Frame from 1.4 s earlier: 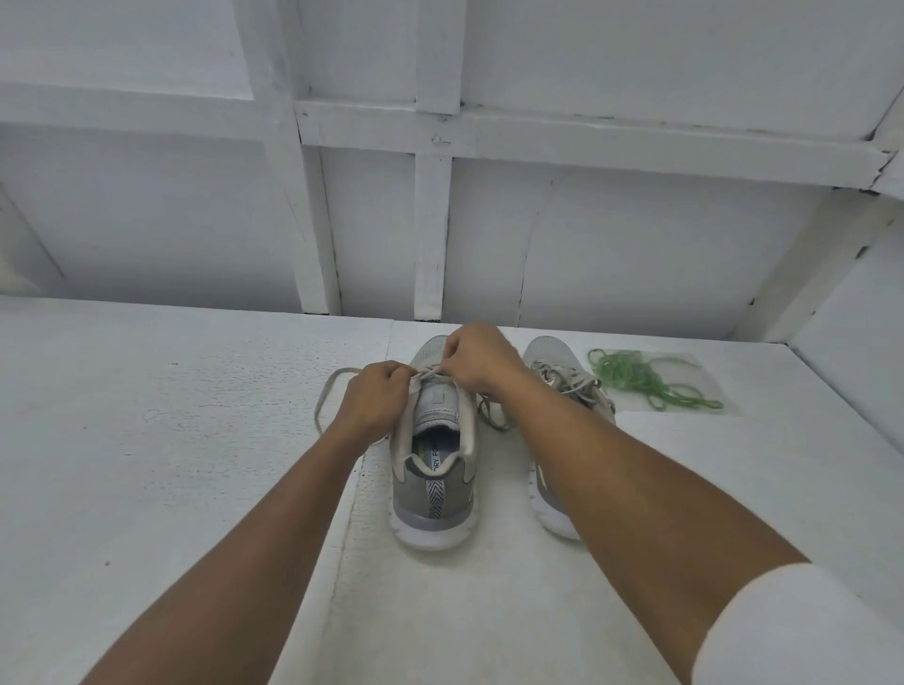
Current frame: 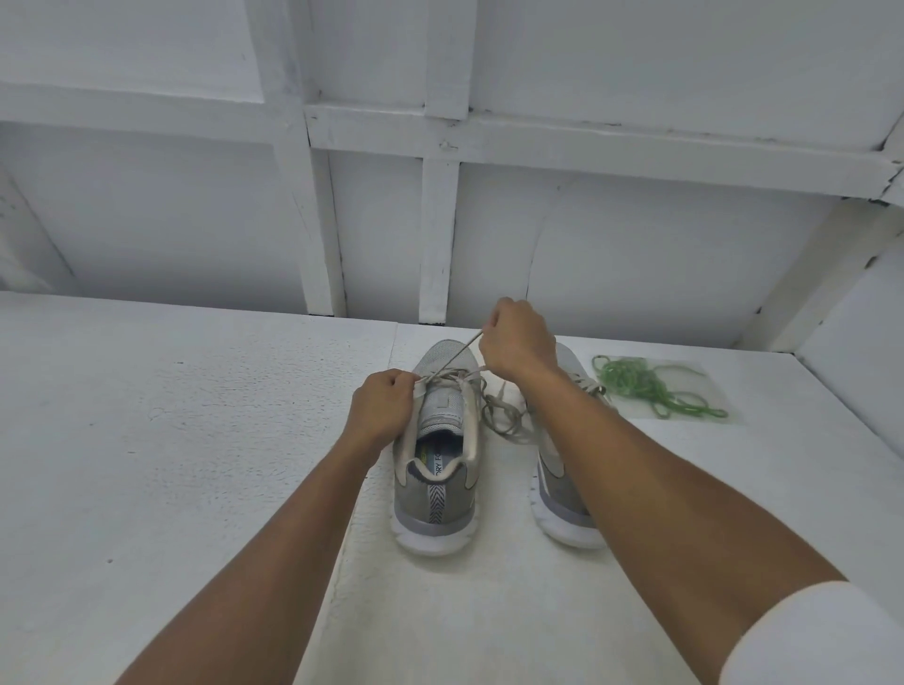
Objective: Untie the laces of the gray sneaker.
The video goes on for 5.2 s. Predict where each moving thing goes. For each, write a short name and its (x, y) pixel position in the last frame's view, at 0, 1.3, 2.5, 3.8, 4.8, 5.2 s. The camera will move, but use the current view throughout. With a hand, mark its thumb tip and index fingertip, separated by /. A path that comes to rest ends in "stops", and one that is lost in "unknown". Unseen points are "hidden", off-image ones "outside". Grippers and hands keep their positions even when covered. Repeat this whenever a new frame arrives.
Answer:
beige shoelace: (459, 371) (460, 372) (459, 377) (466, 378) (465, 378) (430, 371)
left hand: (402, 372)/(424, 379) (403, 373)/(426, 380) (406, 370)/(422, 379) (455, 372)/(454, 369) (459, 376)/(450, 376) (419, 320)/(405, 296)
right hand: (497, 330)/(492, 322) (495, 334)/(482, 339) (460, 355)/(472, 370) (492, 389)/(484, 407) stops

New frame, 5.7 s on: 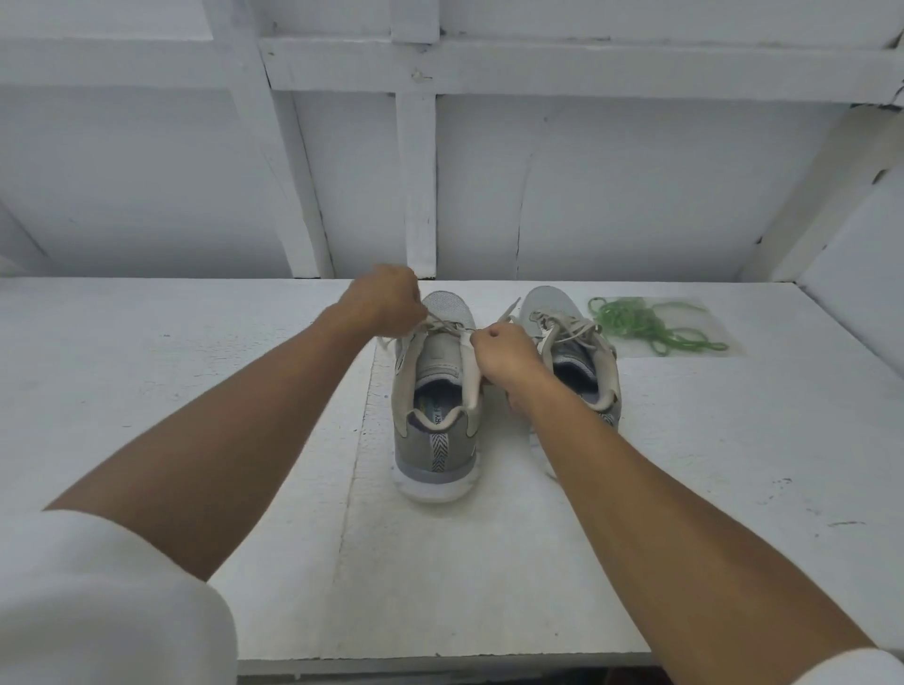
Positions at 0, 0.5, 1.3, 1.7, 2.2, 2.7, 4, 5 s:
beige shoelace: (438, 325) (400, 322) (403, 333) (409, 333) (433, 328) (428, 329) (440, 325) (462, 320)
left hand: (418, 304)/(411, 306) (298, 272)/(287, 280) (377, 325)/(370, 311) (370, 338)/(361, 321) (435, 326)/(418, 336) (411, 329)/(416, 333) stops
right hand: (478, 334)/(473, 352) (473, 336)/(465, 352) (470, 331)/(464, 346) (468, 331)/(464, 347) (443, 316)/(434, 324) (444, 314)/(449, 311) (453, 309)/(447, 311) (483, 282)/(479, 287)

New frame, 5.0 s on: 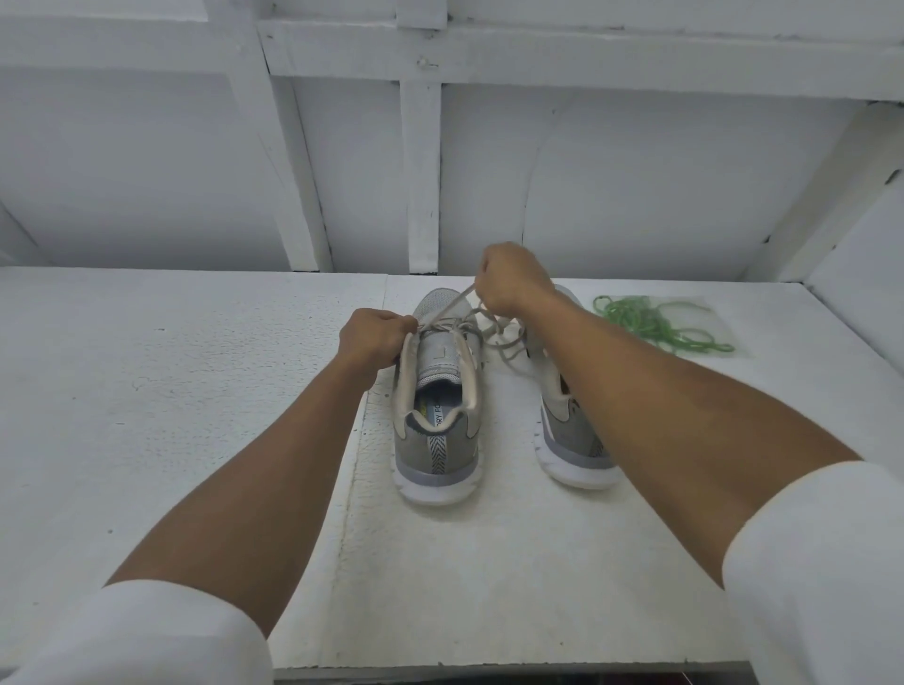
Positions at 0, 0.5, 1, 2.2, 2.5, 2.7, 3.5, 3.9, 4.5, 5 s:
beige shoelace: (466, 318) (445, 328) (473, 318) (498, 320) (488, 329) (451, 323) (471, 326) (451, 324) (444, 313) (464, 324)
left hand: (414, 322)/(416, 330) (414, 321)/(415, 327) (414, 322)/(416, 327) (413, 323)/(417, 331) (414, 321)/(416, 330) (416, 325)/(415, 335) (465, 326)/(448, 325) (422, 297)/(417, 293) (395, 272)/(386, 267) (437, 301)/(430, 304)
right hand: (489, 279)/(484, 284) (446, 324)/(446, 326) (477, 268)/(481, 233) (532, 243)/(537, 248) (497, 290)/(498, 290) (454, 307)/(477, 325) (483, 336)/(485, 340) (496, 326)/(495, 337) (492, 344)/(486, 348) (507, 343)/(495, 337)

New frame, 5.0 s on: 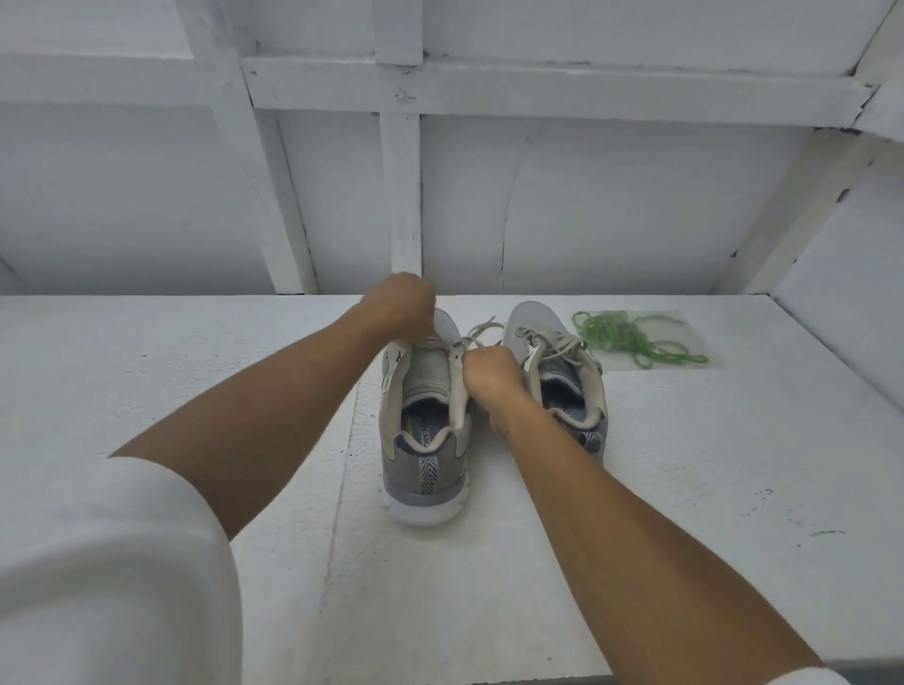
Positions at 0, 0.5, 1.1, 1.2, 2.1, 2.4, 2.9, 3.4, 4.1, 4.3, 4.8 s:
beige shoelace: (446, 343) (454, 344) (414, 319) (409, 325) (405, 315) (373, 325) (438, 343) (436, 342) (445, 341) (450, 334) (445, 341)
left hand: (420, 321)/(413, 324) (441, 350)/(433, 341) (372, 278)/(356, 271) (395, 301)/(364, 264) (383, 283)/(368, 286) (363, 283)/(347, 285) (380, 326)/(376, 345) (404, 342)/(389, 360) stops
right hand: (488, 361)/(478, 355) (483, 362)/(472, 364) (477, 356)/(469, 363) (473, 358)/(467, 364) (475, 356)/(468, 363) (471, 359)/(459, 371) (459, 322)/(451, 332) (459, 337)/(453, 337) (449, 335)/(444, 328) (474, 307)/(466, 310) (451, 334)/(448, 331)

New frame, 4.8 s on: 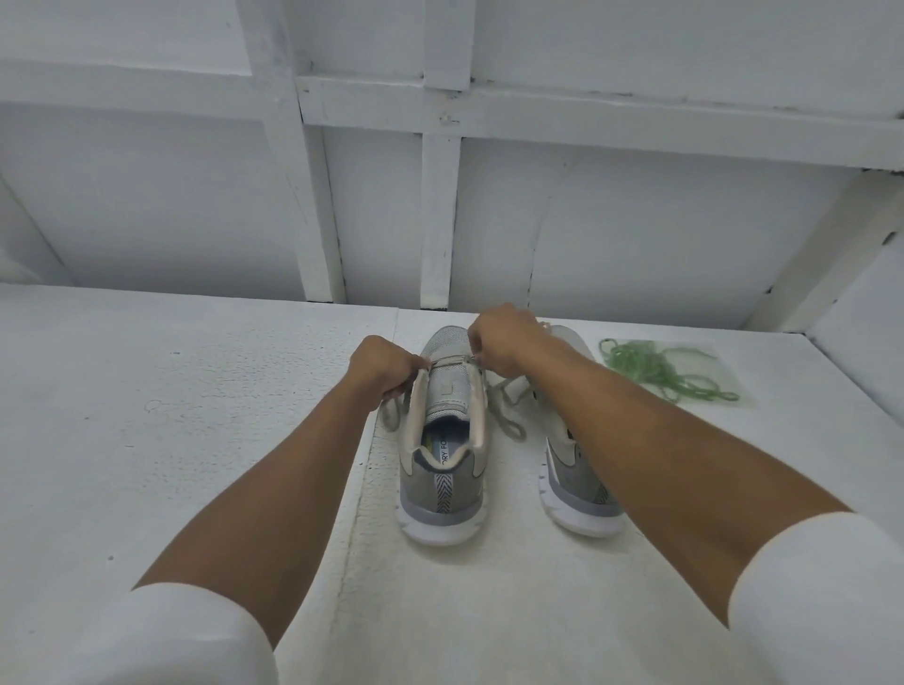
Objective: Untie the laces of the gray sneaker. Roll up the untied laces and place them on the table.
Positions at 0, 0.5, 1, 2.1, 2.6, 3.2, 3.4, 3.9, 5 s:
beige shoelace: (472, 360) (484, 347) (493, 323) (502, 312) (586, 309) (525, 318) (583, 282) (615, 251) (568, 324)
left hand: (432, 362)/(416, 380) (431, 362)/(419, 377) (431, 361)/(422, 375) (435, 363)/(419, 372) (529, 242)/(541, 261) (546, 228)/(565, 245) (546, 313)/(553, 346) (575, 260)/(583, 306) (609, 250)/(586, 311)
right hand: (477, 353)/(474, 350) (498, 319)/(475, 284) (539, 259)/(534, 246) (529, 253)/(525, 256) (553, 184)/(550, 190) (537, 347)/(529, 358) (611, 254)/(595, 264) (652, 251)/(634, 261) (586, 354)/(576, 375)

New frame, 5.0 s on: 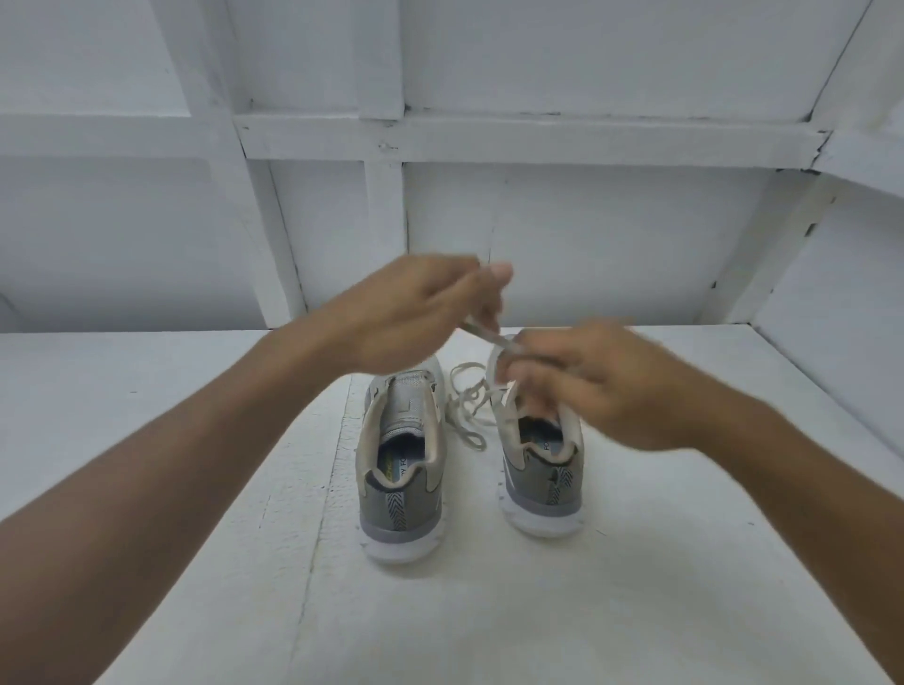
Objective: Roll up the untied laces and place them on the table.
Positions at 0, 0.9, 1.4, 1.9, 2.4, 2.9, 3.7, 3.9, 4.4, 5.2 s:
beige shoelace: (489, 336) (487, 255) (485, 264) (491, 288) (499, 317) (493, 363) (493, 347) (498, 351) (585, 342) (638, 462)
left hand: (513, 265)/(506, 322) (459, 145)/(543, 229) (472, 154)/(535, 254) (491, 204)/(532, 281) (472, 207)/(548, 314) (523, 295)/(522, 391) (520, 298)/(510, 353) (527, 305)/(527, 348) (548, 289)/(525, 276) (519, 399)/(496, 382)
right hand: (507, 363)/(502, 383) (487, 350)/(472, 356) (483, 363)/(455, 366) (506, 334)/(498, 350) (513, 322)/(507, 347) (530, 305)/(514, 306) (517, 335)/(512, 333) (522, 340)/(521, 323) (601, 327)/(607, 315) (650, 455)/(644, 461)

